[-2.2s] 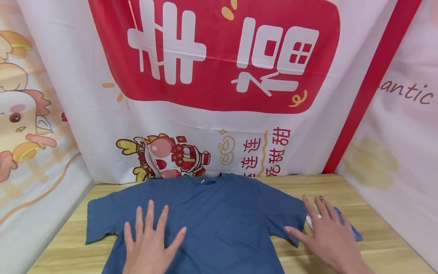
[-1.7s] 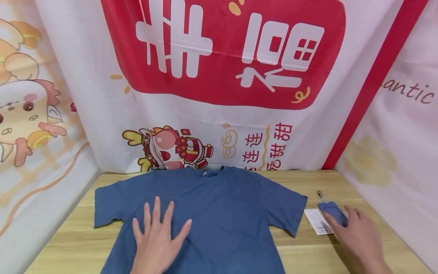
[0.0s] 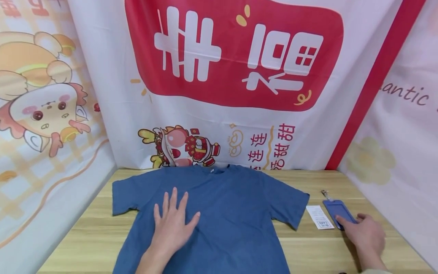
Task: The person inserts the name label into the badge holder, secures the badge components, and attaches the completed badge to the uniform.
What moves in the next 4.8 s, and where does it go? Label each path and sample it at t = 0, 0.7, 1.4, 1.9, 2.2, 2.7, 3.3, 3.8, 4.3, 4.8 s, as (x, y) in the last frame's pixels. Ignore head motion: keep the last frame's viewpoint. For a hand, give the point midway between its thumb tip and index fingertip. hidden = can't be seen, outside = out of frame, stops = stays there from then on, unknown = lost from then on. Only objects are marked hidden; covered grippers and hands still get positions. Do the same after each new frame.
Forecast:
blue badge holder frame with clear window: (339, 213) (337, 214) (334, 213) (330, 204) (308, 200) (281, 204) (262, 212) (250, 222) (249, 224) (252, 226)
clear strap clip with safety pin: (325, 195) (328, 196) (325, 196) (320, 187) (296, 183) (271, 185) (249, 190) (239, 197) (236, 200) (238, 196)
left hand: (190, 204) (220, 203) (303, 222) (305, 212) (296, 202) (266, 199) (245, 194) (236, 198) (232, 193) (235, 194)
right hand: (344, 215) (343, 211) (338, 209) (333, 201) (312, 197) (283, 202) (263, 211) (252, 220) (250, 224) (238, 204)

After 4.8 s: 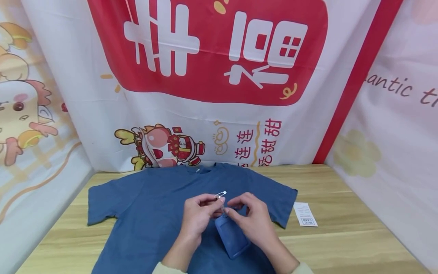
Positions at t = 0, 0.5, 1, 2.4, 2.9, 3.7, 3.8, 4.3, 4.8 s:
blue badge holder frame with clear window: (233, 236) (232, 238) (224, 227) (219, 233) stops
left hand: (219, 196) (219, 198) (218, 193) (210, 198) stops
right hand: (223, 207) (221, 209) (219, 204) (211, 212) (210, 212) (212, 209) (211, 209) (211, 212) (212, 213)

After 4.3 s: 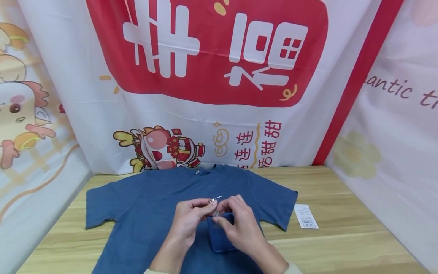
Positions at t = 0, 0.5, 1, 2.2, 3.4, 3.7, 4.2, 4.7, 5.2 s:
blue badge holder frame with clear window: (220, 235) (219, 235) (213, 230) (213, 229) (220, 228) (222, 228) (223, 221) (222, 216) (222, 212)
clear strap clip with safety pin: (216, 205) (216, 205) (212, 206) (209, 204) (204, 234) (203, 241) stops
left hand: (213, 199) (212, 199) (208, 196) (205, 195) (204, 219) (201, 226) (214, 204) (216, 205) (211, 199)
right hand: (212, 214) (212, 216) (210, 216) (211, 219) (219, 206) (221, 206) (226, 198) (228, 192) (226, 197)

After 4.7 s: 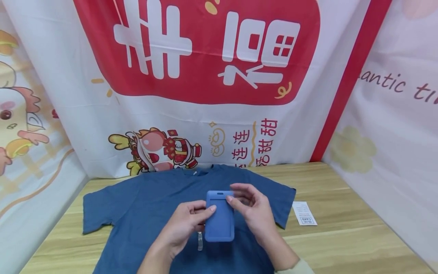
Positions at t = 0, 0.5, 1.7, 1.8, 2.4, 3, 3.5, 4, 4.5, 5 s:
blue badge holder frame with clear window: (220, 216) (220, 212) (208, 204) (210, 202) (216, 205) (216, 204) (232, 197) (235, 193) (232, 195) (231, 197)
solid blue badge back plate: hidden hidden (207, 204) (210, 202) (216, 205) (213, 204) (203, 199) (196, 202) (219, 223) (222, 236)
left hand: (213, 206) (208, 199) (202, 191) (203, 193) (207, 203) (200, 200) (190, 196) (183, 197) (206, 213) (201, 203)
right hand: (225, 192) (223, 197) (216, 209) (220, 204) (225, 197) (227, 197) (241, 190) (246, 186) (243, 187) (242, 188)

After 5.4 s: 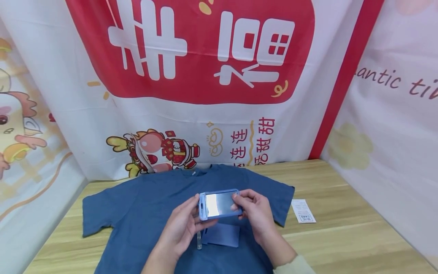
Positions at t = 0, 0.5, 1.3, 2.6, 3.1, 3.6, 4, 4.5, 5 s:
blue badge holder frame with clear window: (220, 205) (219, 205) (215, 202) (211, 202) (209, 203) stops
white printed name label: (303, 211) (303, 211) (303, 211) (303, 211) (301, 214) (299, 212) (300, 212) (300, 206) (266, 187)
left hand: (200, 195) (199, 195) (195, 192) (189, 194) stops
right hand: (230, 194) (228, 195) (227, 193) (311, 202) (303, 205) (300, 212) (299, 215) (301, 203) (265, 187)

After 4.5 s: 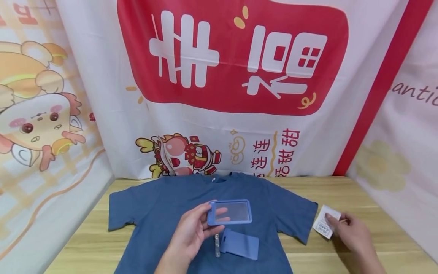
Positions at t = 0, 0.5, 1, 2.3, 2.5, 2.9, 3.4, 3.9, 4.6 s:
blue badge holder frame with clear window: (230, 212) (231, 213) (234, 215) (244, 218) (244, 218) (243, 218) (242, 220) stops
white printed name label: (326, 221) (294, 198) (259, 208) (244, 218) (244, 217) (244, 218) (244, 219) (243, 220) (242, 222)
left hand: (209, 202) (210, 201) (215, 203) (224, 207) (224, 206) (227, 211) stops
right hand: (326, 219) (289, 199) (255, 206) (253, 210) (252, 210) (253, 208) (254, 209) (252, 210) (251, 214)

